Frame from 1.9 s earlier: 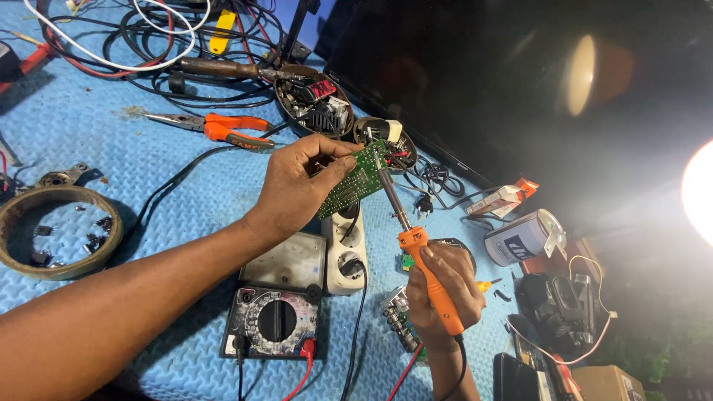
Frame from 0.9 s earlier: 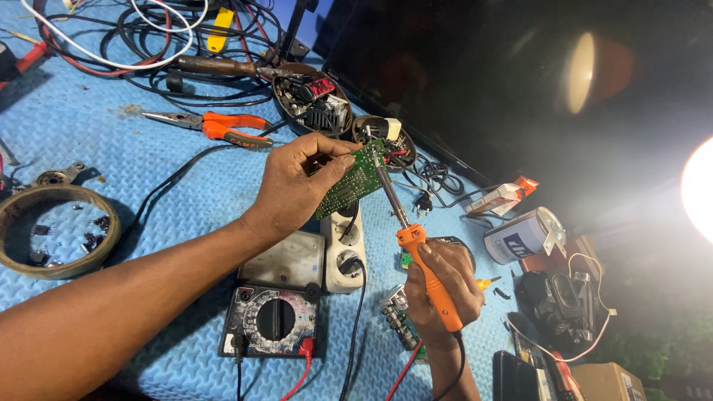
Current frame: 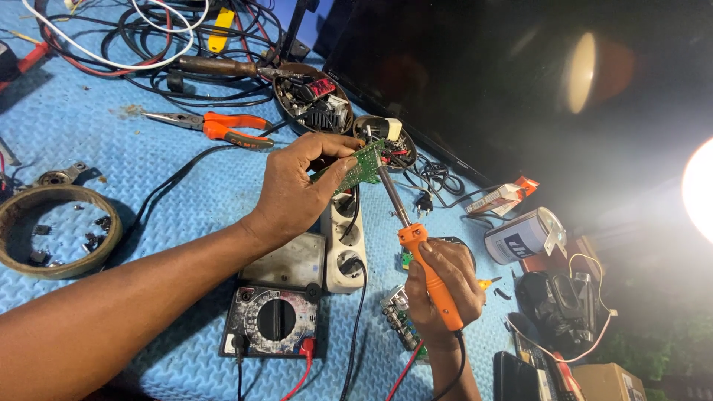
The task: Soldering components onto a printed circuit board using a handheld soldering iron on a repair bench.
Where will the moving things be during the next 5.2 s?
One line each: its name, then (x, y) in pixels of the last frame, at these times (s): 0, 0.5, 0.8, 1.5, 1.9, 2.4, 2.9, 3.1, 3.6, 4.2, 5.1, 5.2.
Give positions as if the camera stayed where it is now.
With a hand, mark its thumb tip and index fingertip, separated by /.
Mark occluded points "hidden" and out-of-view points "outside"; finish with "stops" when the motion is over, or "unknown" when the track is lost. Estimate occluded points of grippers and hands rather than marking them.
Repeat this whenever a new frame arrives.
orange-handled soldering iron: (413, 237) (411, 237) (431, 237) (412, 239) stops
right hand: (418, 262)/(419, 251) (414, 265)/(418, 251) (432, 265)/(440, 253) (416, 265)/(420, 253) stops

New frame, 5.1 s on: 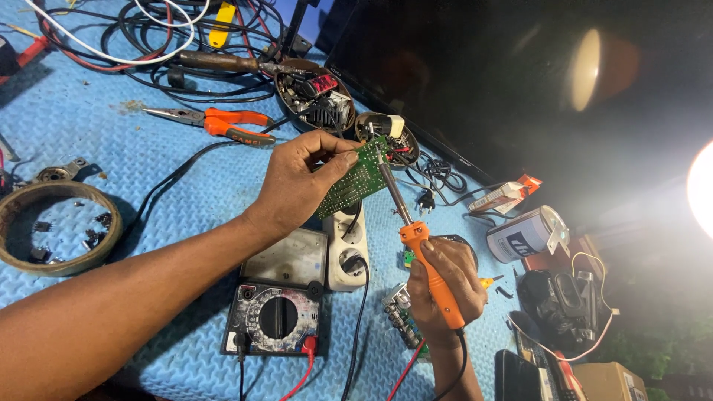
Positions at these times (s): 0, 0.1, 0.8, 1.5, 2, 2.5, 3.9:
orange-handled soldering iron: (414, 235) (414, 235) (414, 234) (420, 234) (438, 234) (418, 236) (415, 234)
right hand: (421, 261)/(421, 249) (420, 261)/(421, 250) (420, 260)/(421, 248) (427, 260)/(430, 250) (442, 261)/(450, 248) (422, 262)/(426, 250) (419, 259)/(420, 248)

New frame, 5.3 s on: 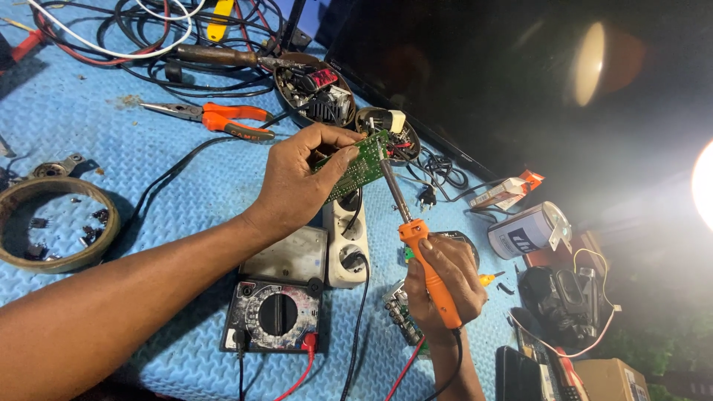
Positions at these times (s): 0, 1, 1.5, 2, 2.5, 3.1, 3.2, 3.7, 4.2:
orange-handled soldering iron: (414, 233) (414, 232) (415, 232) (416, 233) (414, 232) (415, 232) (415, 231) (445, 228) (448, 214)
right hand: (416, 260)/(422, 247) (418, 258)/(421, 247) (418, 258)/(422, 247) (418, 260)/(423, 247) (417, 259)/(421, 245) (418, 257)/(422, 244) (418, 258)/(422, 245) (443, 254)/(452, 243) (438, 246)/(449, 227)

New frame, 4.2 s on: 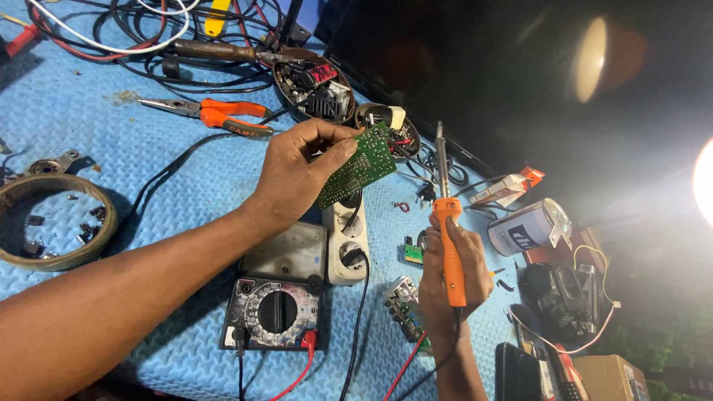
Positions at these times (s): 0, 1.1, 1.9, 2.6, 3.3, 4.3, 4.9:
green printed circuit board: (355, 166) (373, 216) (382, 218) (381, 218) (372, 211) (377, 222) (384, 212)
orange-handled soldering iron: (448, 212) (431, 204) (441, 209) (441, 211) (474, 210) (449, 211) (459, 209)
left hand: (354, 145)/(355, 142) (369, 198)/(377, 193) (380, 196)/(389, 197) (383, 196)/(395, 192) (374, 190)/(383, 184) (383, 201)/(390, 199) (379, 200)/(391, 190)
right hand: (437, 243)/(449, 225) (401, 232)/(423, 212) (408, 238)/(431, 217) (404, 238)/(432, 219) (429, 234)/(447, 222) (386, 249)/(429, 226) (389, 243)/(438, 224)

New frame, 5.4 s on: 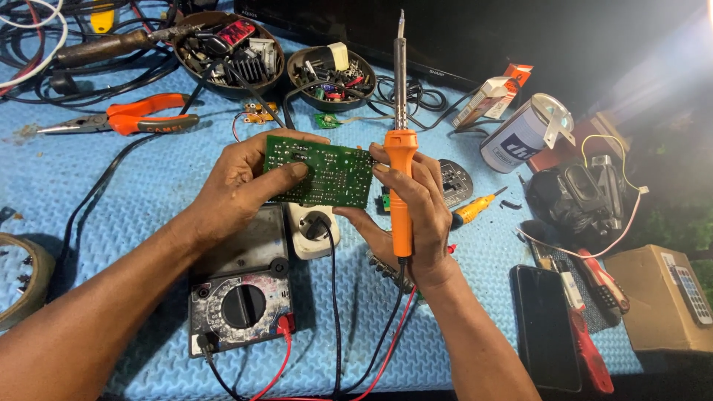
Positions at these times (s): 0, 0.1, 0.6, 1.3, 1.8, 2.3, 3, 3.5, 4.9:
left hand: (305, 168)/(324, 145) (303, 169)/(323, 144) (289, 161)/(323, 140) (279, 148)/(328, 140) (272, 142)/(326, 138) (274, 144)/(324, 141) (280, 146)/(327, 143) (272, 146)/(323, 147) (274, 145)/(327, 146)

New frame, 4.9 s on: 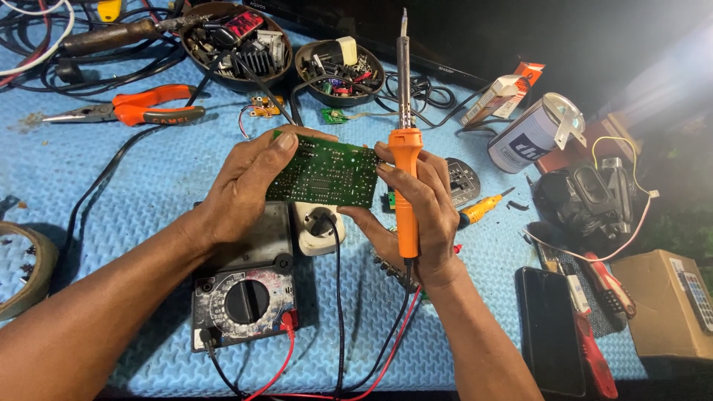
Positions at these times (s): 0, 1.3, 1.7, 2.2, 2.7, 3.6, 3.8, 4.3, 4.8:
green printed circuit board: (322, 170) (321, 169) (321, 170) (321, 170) (321, 170) (344, 163) (343, 164) (339, 161) (327, 167)
orange-handled soldering iron: (405, 141) (406, 141) (405, 142) (406, 141) (406, 143) (428, 155) (428, 162) (426, 147) (407, 159)
left hand: (282, 138)/(335, 140) (281, 136)/(332, 136) (284, 139)/(333, 132) (287, 141)/(333, 132) (296, 138)/(341, 126) (314, 163)/(332, 124) (316, 167)/(336, 125) (310, 164)/(324, 120) (297, 155)/(307, 127)
right hand: (340, 205)/(378, 168) (340, 204)/(378, 168) (340, 205)/(377, 169) (339, 206)/(379, 169) (339, 206)/(379, 169) (348, 201)/(399, 175) (346, 202)/(398, 178) (347, 196)/(396, 168) (346, 200)/(368, 187)

